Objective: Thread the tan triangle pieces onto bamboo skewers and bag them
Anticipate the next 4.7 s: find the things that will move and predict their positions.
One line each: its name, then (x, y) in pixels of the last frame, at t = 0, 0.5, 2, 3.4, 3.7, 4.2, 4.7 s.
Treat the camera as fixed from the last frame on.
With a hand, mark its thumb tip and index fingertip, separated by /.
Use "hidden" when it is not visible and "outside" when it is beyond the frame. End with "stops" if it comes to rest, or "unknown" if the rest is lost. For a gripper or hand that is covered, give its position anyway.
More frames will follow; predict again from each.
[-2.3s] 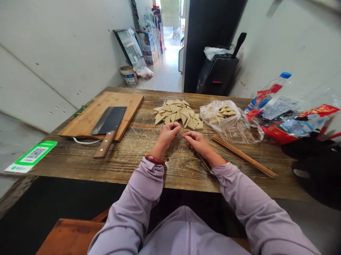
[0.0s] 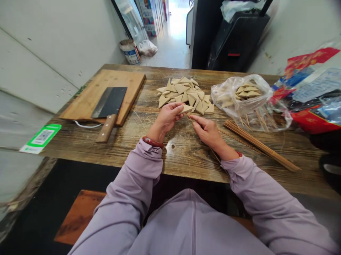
tan triangle piece: (186, 108) (188, 109) (193, 112) stops
left hand: (187, 107)/(185, 106) (189, 107)/(186, 106) (194, 110)/(191, 109) (190, 107)/(188, 110) (191, 107)/(188, 111) stops
right hand: (193, 123)/(185, 116) (194, 123)/(186, 116) (195, 121)/(190, 121) (194, 122)/(190, 124) stops

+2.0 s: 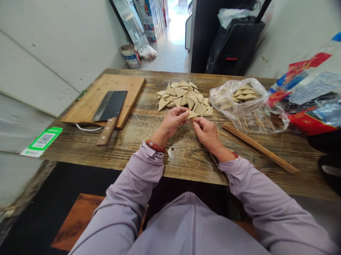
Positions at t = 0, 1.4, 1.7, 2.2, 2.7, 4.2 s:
left hand: (193, 113)/(191, 112) (189, 110)/(187, 113) (190, 110)/(188, 114) (191, 111)/(188, 115) (192, 111)/(189, 116) (189, 109)/(185, 117)

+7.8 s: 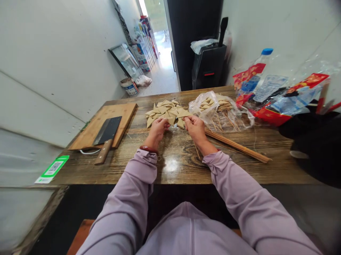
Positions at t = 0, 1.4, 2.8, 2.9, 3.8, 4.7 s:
bamboo skewer: (191, 135) (182, 152) stops
tan triangle piece: (183, 113) (168, 137) stops
tan triangle piece: (170, 120) (158, 126) (160, 125) stops
left hand: (169, 120)/(168, 121) (156, 124)/(157, 125) (160, 124)/(157, 127) (161, 124)/(158, 127) (158, 122)/(162, 125) (161, 124)/(162, 127)
right hand: (185, 118)/(183, 121) (170, 141)/(171, 144) stops

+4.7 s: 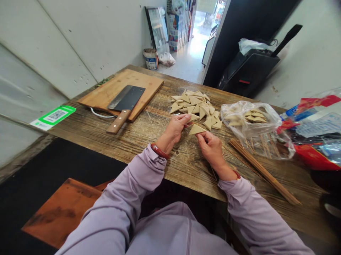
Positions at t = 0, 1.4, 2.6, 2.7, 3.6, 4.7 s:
bamboo skewer: (206, 152) (205, 152) (204, 150) (204, 150) (203, 146) (202, 143)
tan triangle piece: (196, 130) (197, 128) (194, 126) (194, 126) (199, 123) (200, 123)
left hand: (194, 115)/(193, 119) (197, 114)/(196, 119) (196, 112)/(196, 117) (196, 113)/(196, 117) (201, 119)/(196, 122) (201, 119)/(195, 122)

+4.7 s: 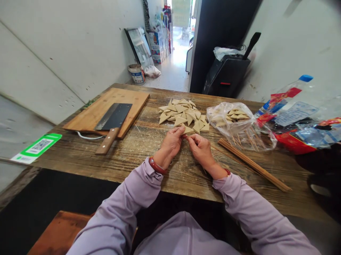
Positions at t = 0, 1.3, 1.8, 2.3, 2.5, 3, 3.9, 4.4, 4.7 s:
bamboo skewer: (193, 149) (195, 155) (196, 155) (196, 154) (202, 150) (204, 146) (197, 151) (195, 158) (195, 158)
tan triangle piece: (188, 130) (185, 136) (186, 136) (187, 135) (194, 130) (198, 127) (188, 134) (183, 140) (184, 140)
tan triangle piece: (180, 124) (178, 124) (182, 126) (184, 127) (196, 126) (200, 124) (184, 127) (178, 133) (178, 133)
left hand: (187, 126)/(183, 130) (179, 120)/(177, 125) (182, 123)/(181, 128) (183, 122)/(182, 127) (171, 119)/(172, 121) unknown
right hand: (188, 138)/(187, 143) (187, 141)/(186, 146) (187, 141)/(187, 146) (188, 140)/(188, 145) (194, 135)/(194, 139) (198, 131)/(197, 136) (189, 138)/(189, 144) (185, 145)/(186, 149) (186, 145)/(186, 149)

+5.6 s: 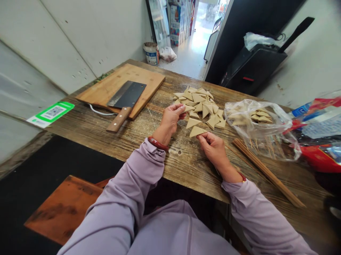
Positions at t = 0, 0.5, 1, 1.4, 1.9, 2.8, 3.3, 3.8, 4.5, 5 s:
left hand: (188, 106)/(184, 107) (190, 107)/(186, 107) (192, 108)/(189, 109) (190, 105)/(190, 109) (192, 108)/(190, 111) (194, 110)/(192, 112) (195, 108)/(192, 110) stops

